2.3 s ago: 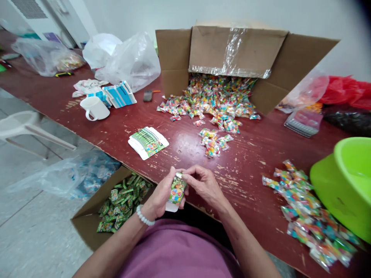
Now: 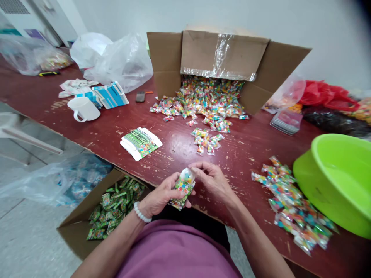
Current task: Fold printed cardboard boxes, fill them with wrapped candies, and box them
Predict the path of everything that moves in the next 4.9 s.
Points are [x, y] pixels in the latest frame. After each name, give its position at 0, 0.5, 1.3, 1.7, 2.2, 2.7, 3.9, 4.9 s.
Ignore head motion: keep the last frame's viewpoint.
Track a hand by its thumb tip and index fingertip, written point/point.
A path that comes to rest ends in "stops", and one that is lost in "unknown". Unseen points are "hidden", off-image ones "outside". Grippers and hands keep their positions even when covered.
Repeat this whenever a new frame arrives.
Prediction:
small green printed carton: [183, 191] [176, 190] [174, 191] [169, 190] [147, 185] hidden hidden hidden
small green printed carton: [145, 146] [145, 146] [145, 146] [145, 146] [145, 146] [145, 146] [143, 148] [168, 191]
left hand: [188, 193]/[190, 181] [181, 175]/[185, 171] [173, 166]/[188, 172] [173, 172]/[182, 171] [144, 168]/[150, 166] [94, 192]/[95, 187] [148, 155]/[140, 147] [168, 192]/[183, 194]
right hand: [191, 169]/[189, 171] [181, 177]/[180, 173] [176, 180]/[176, 179] [171, 188]/[171, 180] [151, 203]/[156, 167] [177, 179]/[177, 170] [178, 176]/[174, 174] [176, 176]/[174, 168]

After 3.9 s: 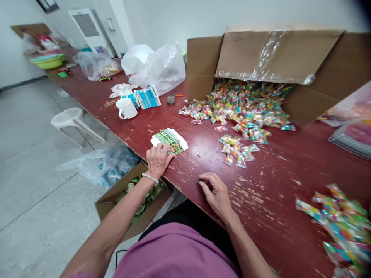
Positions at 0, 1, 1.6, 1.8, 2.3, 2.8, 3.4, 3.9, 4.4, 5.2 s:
small green printed carton: [172, 148] [199, 199] [202, 193] [201, 194] [202, 198] [207, 180] [211, 191] [210, 196] [209, 196] [205, 181]
left hand: [174, 154]/[168, 146] [197, 199]/[210, 204] [201, 194]/[209, 204] [204, 199]/[203, 212] [209, 207]/[205, 210] [213, 189]/[210, 187] [210, 186]/[208, 173] [207, 180]/[209, 177] [207, 173]/[217, 195] [208, 177]/[202, 169]
right hand: [203, 183]/[200, 179] [205, 183]/[203, 173] [205, 188]/[208, 176] [204, 191]/[204, 185] [205, 196]/[208, 199] [213, 177]/[211, 184] [216, 176]/[213, 178] [216, 179]/[214, 180] [213, 178]/[212, 181] [237, 163]/[238, 154]

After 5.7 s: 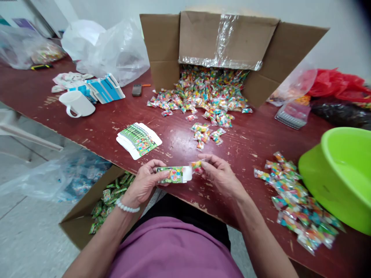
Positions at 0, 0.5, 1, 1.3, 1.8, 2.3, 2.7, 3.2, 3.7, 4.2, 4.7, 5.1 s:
small green printed carton: [172, 175] [186, 189] [175, 182] [176, 184] [174, 186] [175, 186] [173, 187] [168, 184] hidden hidden hidden hidden
wrapped colorful candy: [197, 165] [189, 174] hidden hidden hidden hidden hidden hidden hidden hidden hidden hidden
left hand: [171, 173]/[164, 168] [189, 197]/[195, 181] [179, 167]/[184, 171] [180, 167]/[186, 169] [174, 162]/[185, 167] [176, 164]/[186, 175] [176, 170]/[180, 170] [167, 165]/[172, 169] [96, 207]/[96, 211] [146, 158]/[134, 144] [147, 151]/[138, 145] [147, 152]/[140, 153]
right hand: [202, 161]/[199, 158] [190, 166]/[190, 169] [184, 172]/[185, 172] [182, 174]/[183, 163] [179, 175]/[177, 174] [177, 172]/[180, 174] [175, 185]/[173, 176] [168, 195]/[165, 170] [171, 185]/[178, 162] [174, 181]/[171, 174] stops

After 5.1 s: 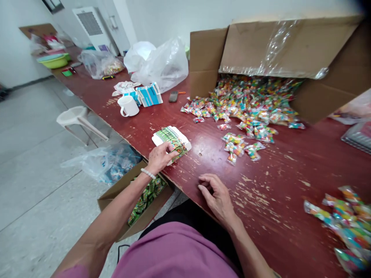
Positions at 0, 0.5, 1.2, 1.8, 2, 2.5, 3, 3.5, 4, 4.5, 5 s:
small green printed carton: [176, 150] [199, 187] [206, 191] [206, 195] [204, 208] [206, 185] [207, 186] [207, 201] [204, 197] stops
left hand: [178, 153]/[171, 153] [202, 194]/[214, 196] [206, 185]/[216, 203] [214, 198]/[208, 213] [216, 210]/[212, 215] [215, 191]/[213, 192] [208, 185]/[203, 170] [209, 185]/[205, 178] [205, 172]/[217, 179] [205, 172]/[216, 185] [206, 171]/[216, 180]
right hand: [201, 186]/[199, 181] [209, 172]/[205, 169] [214, 179]/[218, 167] [212, 190]/[212, 189] [211, 194]/[214, 196] [215, 179]/[212, 188] [213, 180]/[213, 172] [212, 183]/[212, 179] [210, 182]/[207, 184] [209, 183]/[209, 185] [209, 187]/[206, 191]

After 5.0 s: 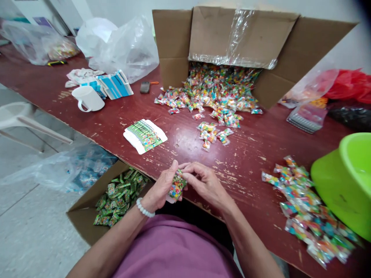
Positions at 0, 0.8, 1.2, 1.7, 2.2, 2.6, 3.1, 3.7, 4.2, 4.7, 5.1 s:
small green printed carton: [177, 185] [171, 167] [182, 180] [181, 181] [179, 186] [179, 184] [175, 184] [127, 191] hidden hidden hidden
small green printed carton: [149, 139] [149, 139] [149, 139] [149, 139] [149, 139] [149, 139] [149, 139] [149, 139] [149, 139] [149, 139] [158, 154]
wrapped colorful candy: [206, 145] [203, 149] [194, 168] hidden hidden hidden hidden hidden hidden hidden hidden
left hand: [179, 162]/[191, 169] [173, 164]/[168, 161] [185, 187]/[181, 175] [186, 170]/[192, 168] [180, 162]/[191, 173] [181, 162]/[192, 167] [179, 167]/[187, 166] [134, 181]/[135, 175] [147, 148]/[140, 139] [151, 146]/[146, 139] [158, 156]/[151, 155]
right hand: [182, 176]/[180, 181] [208, 149]/[205, 150] [197, 162]/[197, 164] [196, 166]/[193, 158] [188, 173]/[184, 174] [182, 173]/[184, 174] [174, 191]/[176, 175] [166, 189]/[175, 158] [180, 172]/[178, 168] [181, 171]/[177, 169] [180, 167]/[182, 158]

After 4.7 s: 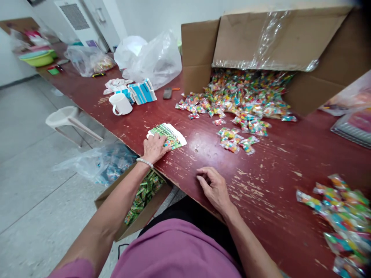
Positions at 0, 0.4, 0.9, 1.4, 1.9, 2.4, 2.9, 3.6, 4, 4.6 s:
small green printed carton: [170, 141] [180, 157] [194, 193] [195, 185] [197, 180] [193, 192] [189, 191] [192, 187] [193, 175] [193, 172]
wrapped colorful candy: hidden hidden hidden hidden hidden hidden hidden [233, 147] [235, 145] [215, 174]
left hand: [172, 148]/[167, 141] [179, 159]/[172, 157] [201, 208]/[208, 203] [209, 193]/[206, 192] [201, 182]/[193, 161] [199, 183]/[196, 174] [189, 168]/[205, 177] [195, 166]/[205, 169] [198, 173]/[193, 165] [192, 169]/[183, 164]
right hand: [200, 177]/[197, 174] [200, 172]/[202, 163] [198, 181]/[198, 162] [199, 177]/[194, 179] [203, 174]/[206, 162] [202, 176]/[203, 169] [198, 177]/[195, 178] [200, 178]/[193, 174] [232, 144]/[233, 144] [217, 171]/[215, 170]

